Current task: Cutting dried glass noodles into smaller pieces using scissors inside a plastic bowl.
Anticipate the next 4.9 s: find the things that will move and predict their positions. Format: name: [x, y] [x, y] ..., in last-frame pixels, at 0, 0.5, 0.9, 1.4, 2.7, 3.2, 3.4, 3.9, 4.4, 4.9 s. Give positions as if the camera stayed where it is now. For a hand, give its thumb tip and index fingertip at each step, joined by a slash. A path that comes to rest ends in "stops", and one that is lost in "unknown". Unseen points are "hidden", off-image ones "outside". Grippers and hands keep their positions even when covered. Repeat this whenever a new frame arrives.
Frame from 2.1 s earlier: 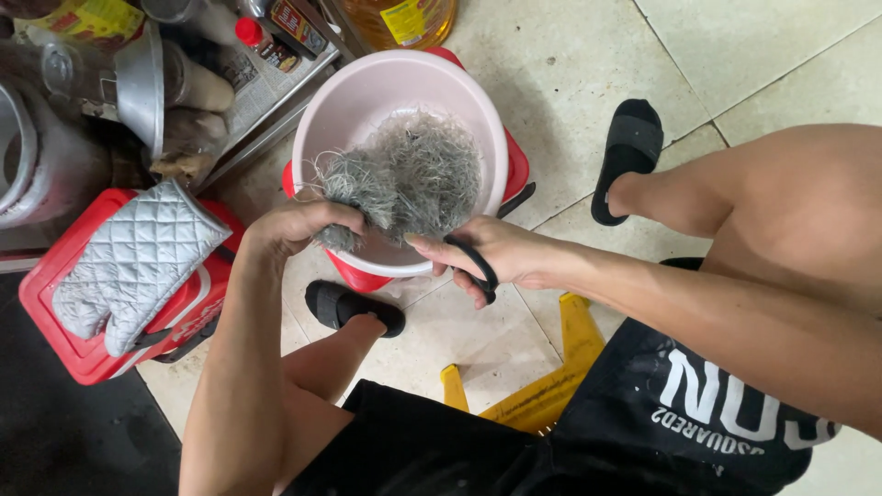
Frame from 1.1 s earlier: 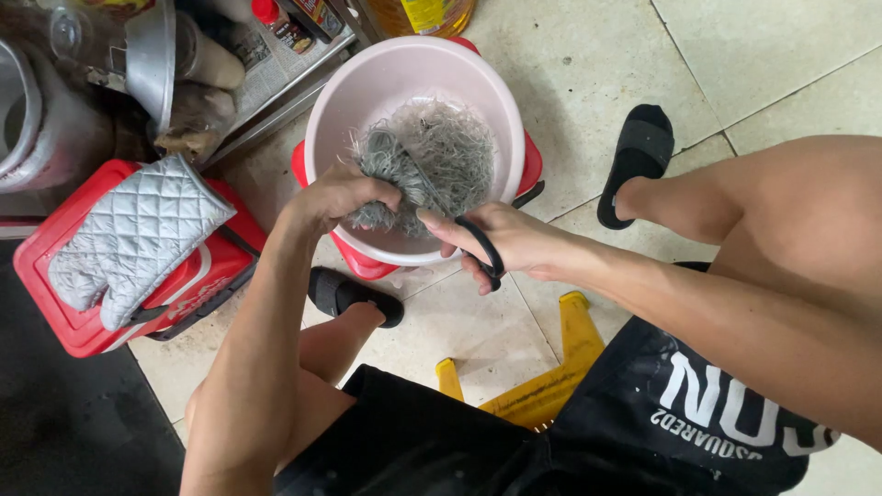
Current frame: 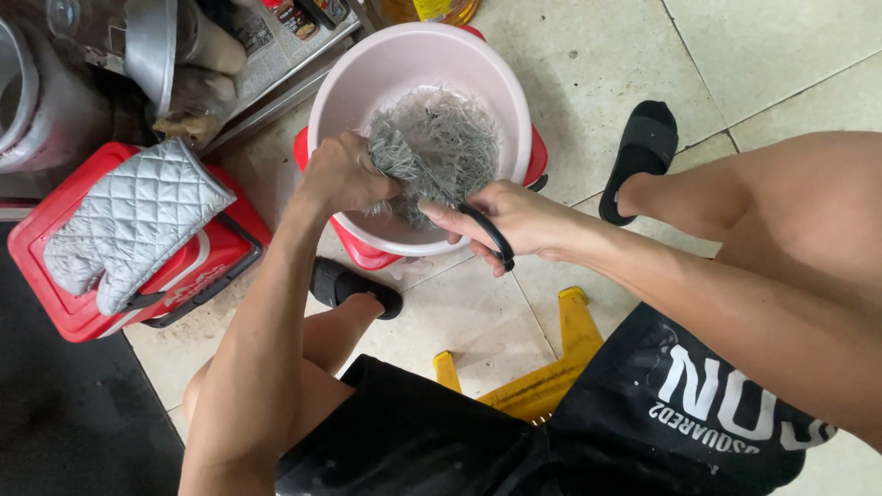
black-handled scissors: [458, 209] [454, 198] [451, 198] [451, 192] [456, 220] [457, 216] [455, 207] [459, 222] [455, 221] [449, 208]
bundle of grey glass noodles: [394, 163] [397, 163] [401, 160] [394, 162] [381, 159] [360, 161] [377, 177] [355, 165] [374, 170] [367, 174]
left hand: [400, 189]/[374, 173] [374, 169]/[364, 165] [372, 181]/[369, 161] [352, 176]/[351, 163] [383, 182]/[378, 130] [369, 182]/[383, 163] [384, 207]/[398, 192] [363, 188]/[377, 180] [383, 193]/[395, 190] [370, 196]/[385, 188]
right hand: [431, 212]/[459, 249] [436, 193]/[449, 243] [430, 201]/[456, 245] [445, 183]/[449, 239] [437, 208]/[448, 252] [446, 209]/[448, 259] [447, 193]/[446, 249] [451, 214]/[451, 268] [438, 211]/[449, 258] [443, 196]/[443, 252]

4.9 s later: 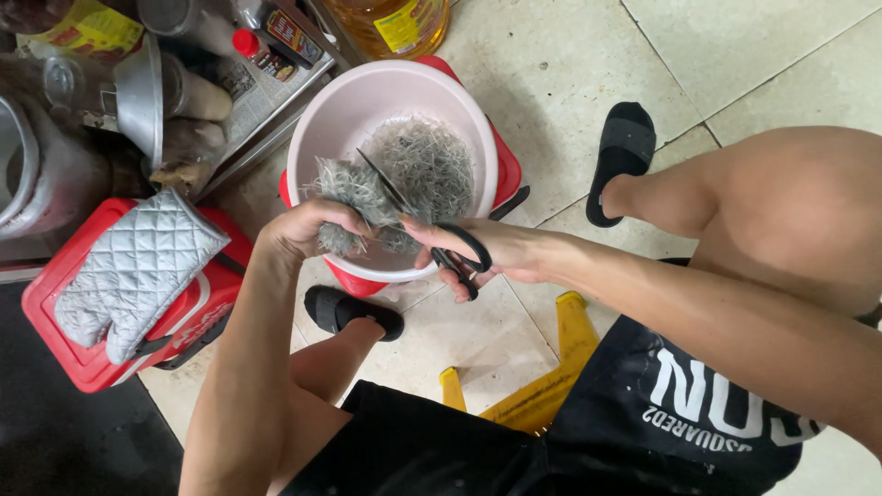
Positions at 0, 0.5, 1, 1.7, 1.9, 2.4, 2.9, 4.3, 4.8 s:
bundle of grey glass noodles: [349, 201] [333, 186] [350, 184] [335, 188] [356, 195] [359, 200] [370, 216] [384, 197] [378, 193]
left hand: [353, 223]/[367, 212] [352, 198]/[358, 196] [376, 193]/[381, 196] [358, 201]/[360, 195] [376, 208]/[381, 205] [378, 214]/[385, 212] [388, 208]/[379, 216] [378, 207]/[359, 199] [366, 211]/[345, 202]
right hand: [415, 221]/[426, 272] [416, 224]/[425, 268] [401, 227]/[426, 266] [414, 235]/[440, 274] [406, 232]/[431, 272] [406, 247]/[438, 277] [401, 242]/[451, 268] [397, 223]/[428, 265] [401, 243]/[432, 273]

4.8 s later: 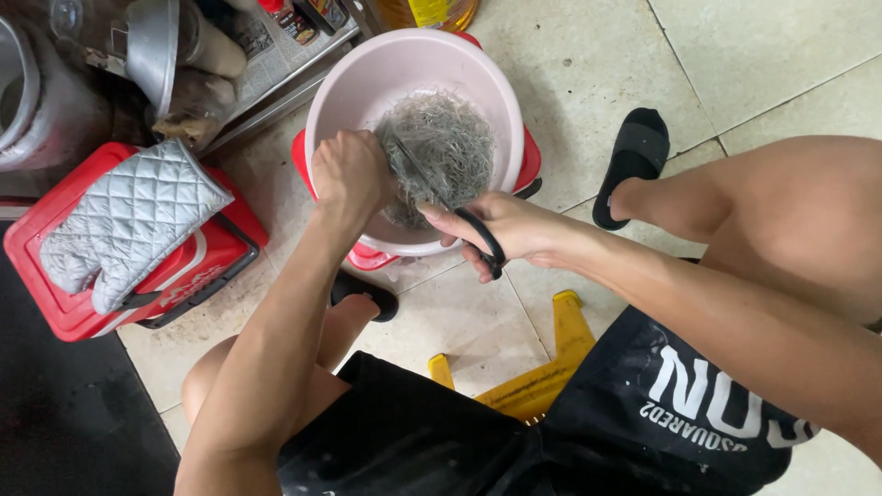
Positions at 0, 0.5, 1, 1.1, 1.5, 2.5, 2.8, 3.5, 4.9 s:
black-handled scissors: [446, 207] [450, 201] [451, 201] [447, 200] [451, 206] [459, 204] [456, 198] [453, 200] [429, 124]
bundle of grey glass noodles: [397, 168] [414, 170] [378, 151] [377, 167] [378, 173] [403, 170] [402, 170] [402, 168] [319, 152]
left hand: [382, 184]/[363, 173] [392, 180]/[379, 143] [386, 177]/[372, 161] [390, 184]/[398, 168] [393, 190]/[403, 176] [372, 179]/[368, 174] [370, 182]/[369, 167] [378, 167]/[378, 160] [342, 170]/[331, 170]
right hand: [426, 213]/[448, 251] [430, 192]/[446, 245] [438, 195]/[448, 243] [436, 198]/[447, 245] [433, 213]/[456, 250] [439, 202]/[460, 244] [440, 183]/[452, 240] [433, 194]/[455, 238] [455, 165]/[462, 126]

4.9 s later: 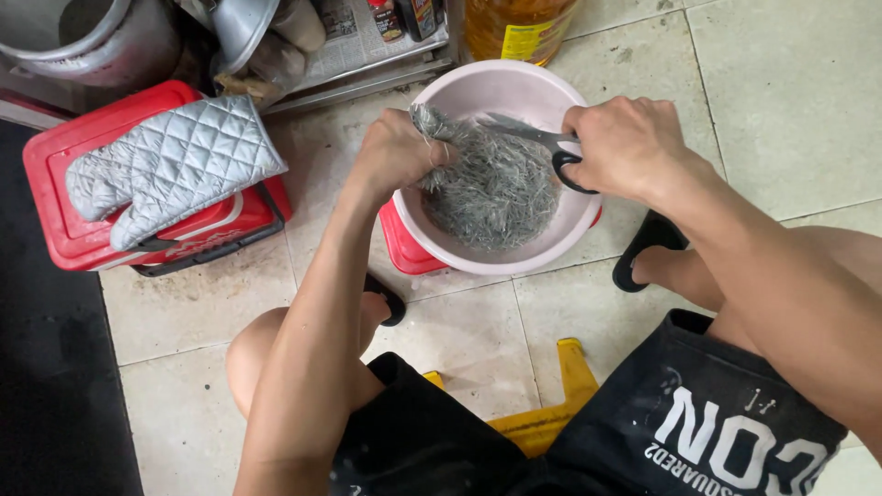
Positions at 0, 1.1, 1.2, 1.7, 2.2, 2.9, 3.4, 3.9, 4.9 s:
black-handled scissors: [546, 139] hidden hidden hidden [563, 154] [527, 206] [520, 176] [505, 183] [540, 221]
bundle of grey glass noodles: [436, 134] [511, 148] [517, 149] [536, 158] [515, 155] [468, 156] [456, 162] [448, 158] [448, 156]
left hand: [454, 157]/[437, 153] [535, 130]/[515, 129] [536, 119]/[519, 112] [565, 138]/[549, 125] [554, 153]/[538, 85] [511, 201]/[501, 201] [468, 191]/[458, 188] [463, 186]/[450, 186] [465, 177]/[462, 178]

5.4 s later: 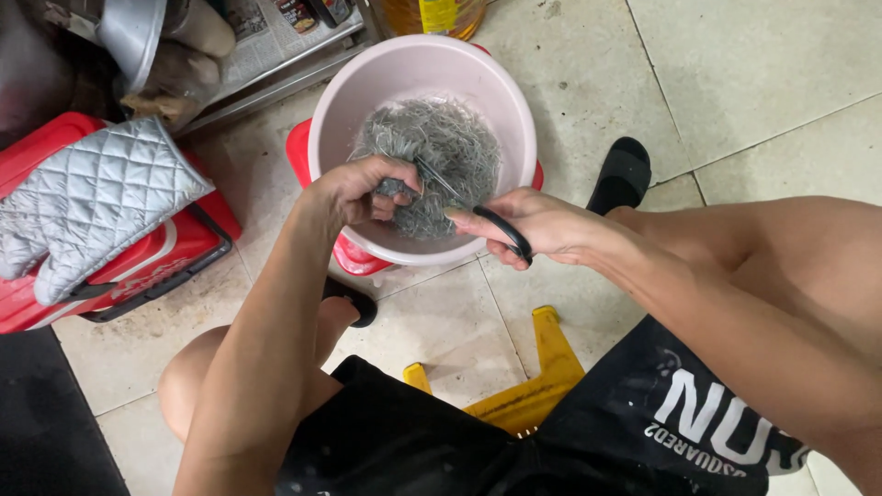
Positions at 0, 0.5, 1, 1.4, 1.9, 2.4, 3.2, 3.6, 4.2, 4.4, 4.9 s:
black-handled scissors: [471, 207] [489, 217] [484, 220] [496, 221] [472, 219] [484, 233] [470, 217] [480, 226] [480, 222] [483, 226] [475, 205]
bundle of grey glass noodles: [397, 165] [388, 157] [406, 171] [398, 167] [415, 197] [406, 183] [415, 165] [397, 163] [429, 179] [425, 176] [429, 171]
left hand: [416, 185]/[410, 184] [403, 180]/[405, 182] [423, 190]/[426, 197] [415, 186]/[418, 188] [438, 205]/[425, 202] [431, 205]/[417, 200] [428, 205]/[396, 178] [391, 175]/[380, 162] [413, 181]/[401, 182] [405, 184]/[390, 177] [406, 187]/[403, 170]
right hand: [459, 216]/[464, 242] [488, 214]/[477, 252] [471, 227]/[472, 251] [478, 219]/[478, 254] [455, 243]/[486, 263] [458, 250]/[497, 275] [460, 214]/[465, 259] [472, 217]/[470, 261] [465, 210]/[468, 258] [469, 218]/[473, 260] [468, 189]/[465, 243]

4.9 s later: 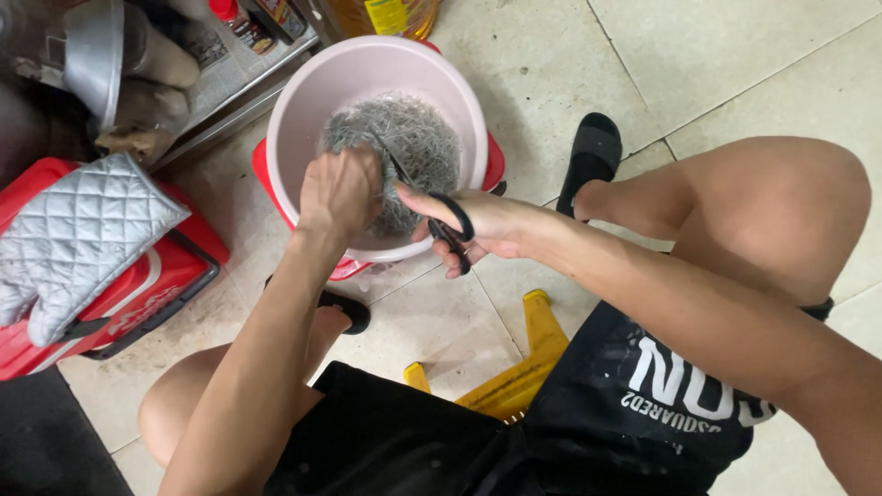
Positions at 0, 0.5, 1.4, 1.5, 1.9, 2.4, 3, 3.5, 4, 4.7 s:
black-handled scissors: [420, 203] [430, 196] [434, 224] [433, 223] [432, 214] [437, 202] [427, 211] [436, 223] [426, 204] [428, 207]
bundle of grey glass noodles: [382, 174] [342, 148] [369, 179] [368, 180] [353, 168] [357, 180] [371, 180] [373, 172] [362, 170] [362, 162]
left hand: [362, 193]/[356, 176] [361, 177]/[343, 165] [394, 201]/[379, 194] [390, 205]/[371, 195] [380, 194]/[380, 197] [391, 192]/[375, 193] [403, 190]/[383, 199] [393, 189]/[370, 193] [391, 188]/[373, 183] [356, 157]/[349, 169]
right hand: [407, 188]/[419, 241] [414, 192]/[427, 238] [404, 237]/[437, 265] [404, 238]/[436, 267] [413, 214]/[433, 255] [413, 208]/[439, 244] [402, 226]/[456, 253] [403, 235]/[451, 261] [405, 213]/[427, 249] [411, 204]/[430, 249]

